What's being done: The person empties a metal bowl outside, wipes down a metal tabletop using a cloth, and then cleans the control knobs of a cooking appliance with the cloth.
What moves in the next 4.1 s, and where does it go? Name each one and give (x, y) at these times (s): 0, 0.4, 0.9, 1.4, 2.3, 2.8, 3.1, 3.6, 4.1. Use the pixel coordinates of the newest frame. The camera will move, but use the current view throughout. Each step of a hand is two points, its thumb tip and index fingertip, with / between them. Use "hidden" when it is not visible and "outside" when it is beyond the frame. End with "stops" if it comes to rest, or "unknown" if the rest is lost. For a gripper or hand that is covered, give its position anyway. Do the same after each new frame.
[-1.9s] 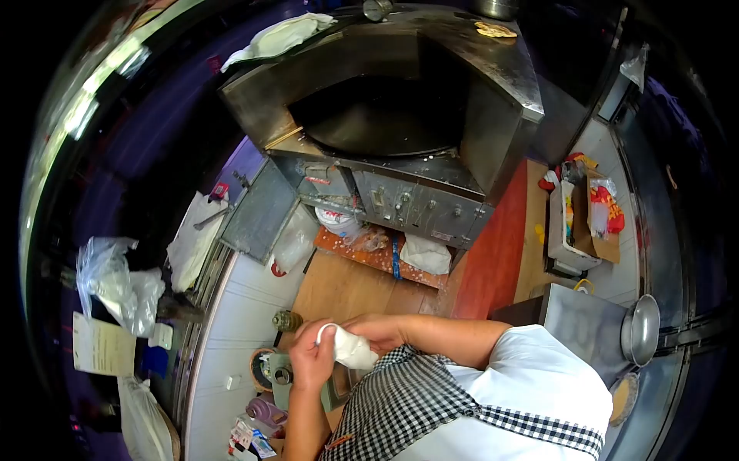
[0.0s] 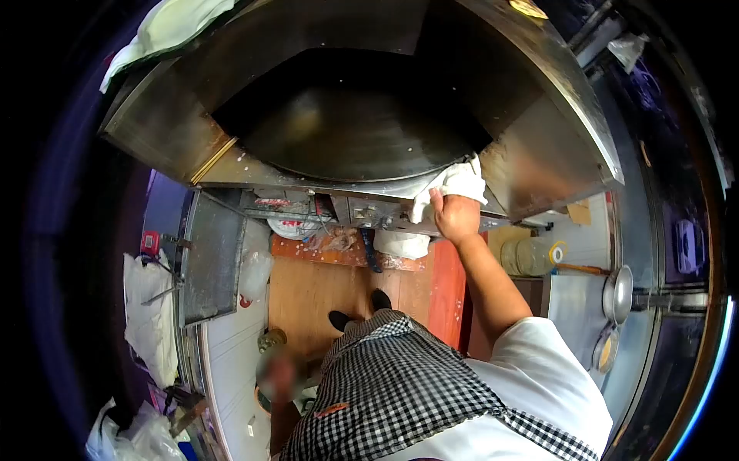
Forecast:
white cleaning cloth: (454, 184) (383, 196) (300, 186) (256, 173) (216, 165) (206, 171) (257, 177) (258, 175) (263, 180)
bunch of bamboo skewers: (215, 160) (215, 160) (215, 160) (219, 157) (173, 194) (162, 229) (173, 216) (180, 237) (197, 245)
left hand: (272, 364)/(277, 359) (271, 350)/(284, 341) (217, 237)/(212, 231) (200, 182)/(199, 169) (168, 225)/(165, 223) (167, 256)/(163, 253) (173, 246)/(169, 243) (178, 264)/(174, 261) (198, 276)/(195, 274)
right hand: (432, 193)/(445, 193) (360, 218)/(369, 197) (277, 210)/(290, 182) (237, 196)/(247, 171) (200, 203)/(209, 174) (195, 212)/(197, 180) (250, 207)/(249, 181) (256, 198)/(253, 178) (267, 207)/(263, 188)

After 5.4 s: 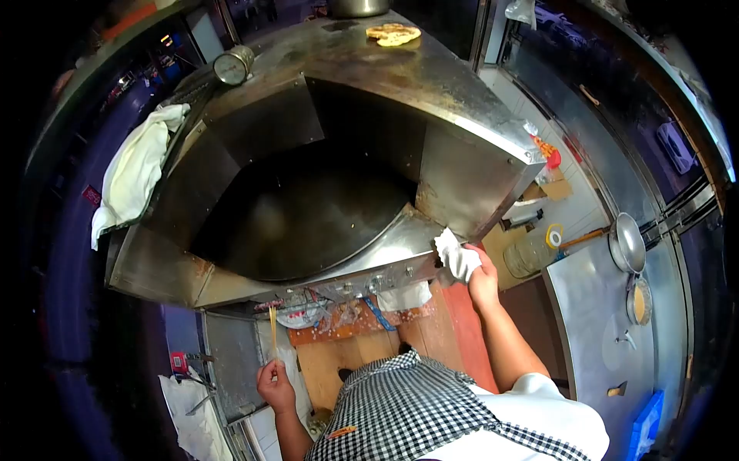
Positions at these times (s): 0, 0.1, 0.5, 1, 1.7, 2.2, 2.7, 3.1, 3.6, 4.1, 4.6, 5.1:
white cleaning cloth: (457, 256) (463, 259) (471, 261) (439, 271) (417, 305) (414, 321) (400, 317) (393, 318) (389, 323) (399, 326) (397, 314) (372, 301)
bunch of bamboo skewers: (274, 331) (276, 325) (264, 318) (227, 319) (210, 285) stops
left hand: (279, 364)/(277, 362) (280, 359)/(277, 357) (270, 353)/(266, 350) (237, 350)/(238, 350) (202, 309)/(203, 309) (199, 313)/(199, 312) (196, 310)/(196, 308) (197, 309)/(193, 303) (185, 311)/(196, 309) (188, 314)/(192, 312) (251, 333)/(250, 328) (314, 327)/(318, 311)
right hand: (472, 261)/(465, 247) (478, 256)/(469, 245) (490, 250)/(477, 247) (456, 259)/(445, 253) (434, 296)/(425, 292) (430, 311)/(423, 307) (416, 308)/(408, 302) (409, 308)/(400, 303) (404, 312)/(394, 308) (416, 314)/(405, 310) (413, 303)/(402, 300) (395, 284)/(374, 284)

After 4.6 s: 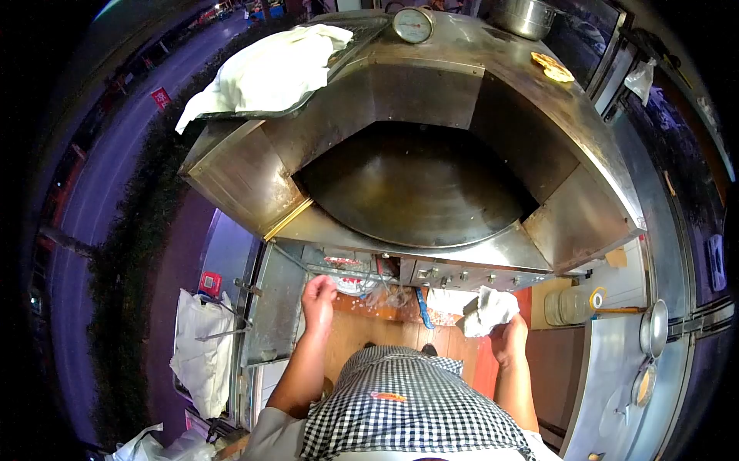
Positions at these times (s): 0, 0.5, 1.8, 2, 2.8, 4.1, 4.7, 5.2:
white cleaning cloth: (490, 311) (489, 291) (478, 326) (464, 331) (467, 278) (466, 278) (510, 280) (439, 274)
left hand: (330, 282)/(328, 277) (426, 298)/(427, 284) (469, 332)/(473, 325) (449, 337)/(453, 335) (364, 377)/(363, 378) (345, 404)/(347, 407) (346, 405)/(349, 407) (350, 395)/(352, 396)
right hand: (508, 305)/(498, 300) (514, 283)/(496, 277) (480, 331)/(472, 318) (466, 333)/(461, 327) (469, 271)/(466, 274) (474, 270)/(471, 270) (516, 276)/(514, 273) (443, 269)/(442, 267)

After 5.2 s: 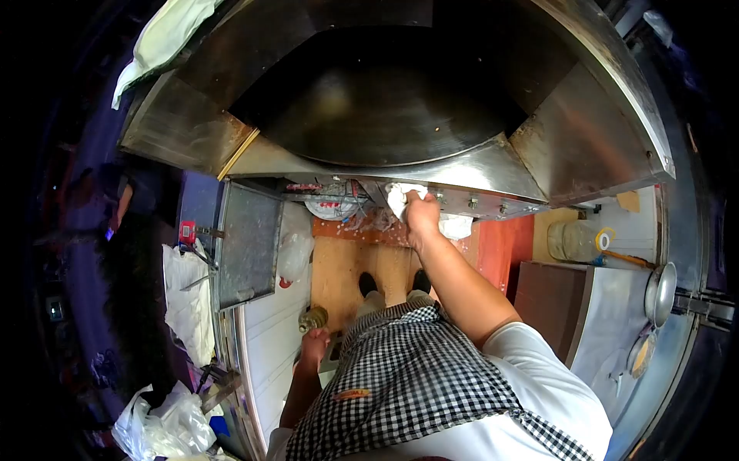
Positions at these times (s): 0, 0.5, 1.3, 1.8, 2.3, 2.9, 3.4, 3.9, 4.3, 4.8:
white cleaning cloth: (404, 197) (399, 198) (392, 196) (407, 195) (415, 196) (359, 195) (361, 195) (370, 203) (377, 216) (393, 205)
left hand: (324, 331)/(327, 332) (284, 322)/(286, 323) (276, 307)/(278, 309) (278, 300)/(279, 302) (281, 308)/(282, 309) (281, 309)/(284, 310) (277, 317)/(278, 317) (278, 316)/(278, 316) (281, 312)/(282, 312) (287, 301)/(287, 302)
right hand: (409, 191)/(408, 189) (405, 190)/(406, 188) (401, 187)/(401, 186) (412, 188)/(412, 186) (424, 187)/(424, 185) (364, 185)/(365, 187) (368, 190)/(372, 189) (379, 197)/(381, 200) (380, 212)/(389, 214) (402, 200)/(404, 195)

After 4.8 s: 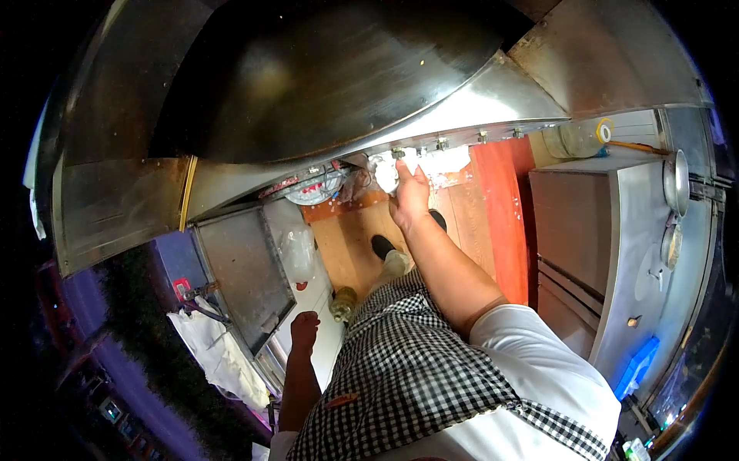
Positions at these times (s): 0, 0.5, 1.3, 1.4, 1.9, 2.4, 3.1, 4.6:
white cleaning cloth: (391, 169) (376, 169) (412, 161) (415, 161) (447, 153) (453, 152) (442, 157) (396, 171)
left hand: (315, 314)/(315, 314) (316, 310)/(318, 310) (315, 315)/(317, 314) (315, 313)/(316, 313) (320, 310)/(320, 310) (327, 297)/(328, 298) (332, 307)/(333, 309) (334, 314)/(335, 313)
right hand: (399, 160)/(399, 153) (388, 159)/(383, 154) (420, 161)/(419, 158) (422, 162)/(423, 156) (455, 144)/(460, 137) (451, 155)/(451, 141) (453, 149)/(441, 140) (402, 158)/(403, 158)

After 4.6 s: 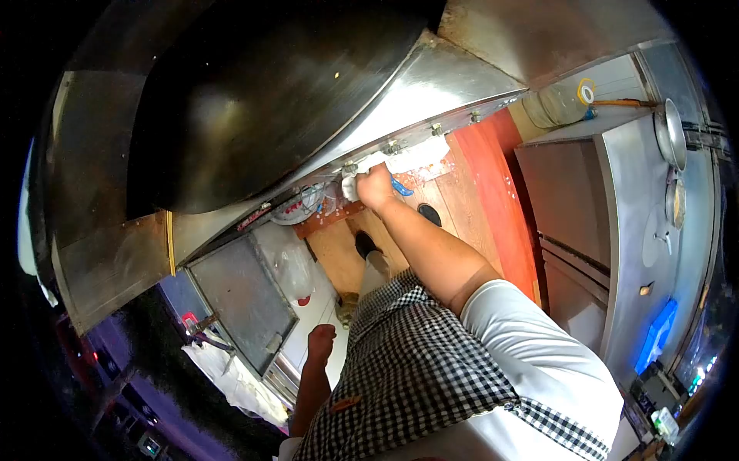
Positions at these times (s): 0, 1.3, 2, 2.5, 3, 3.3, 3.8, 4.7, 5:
white cleaning cloth: (358, 181) (339, 184) (371, 168) (379, 176) (363, 173) (369, 169) (366, 166) (377, 171) (381, 162)
left hand: (331, 327)/(332, 326) (304, 310)/(306, 312) (305, 307)/(306, 311) (311, 297)/(312, 302) (317, 294)/(316, 297) (316, 293)/(317, 296) (315, 291)/(315, 294) (314, 294)/(314, 297) (319, 284)/(320, 287)
right hand: (361, 168)/(363, 167) (342, 182)/(342, 182) (366, 169)/(372, 169) (385, 171)/(386, 169) (374, 167)/(373, 167) (372, 163)/(381, 165) (365, 166)/(370, 166) (378, 171)/(382, 167) (388, 154)/(392, 153)

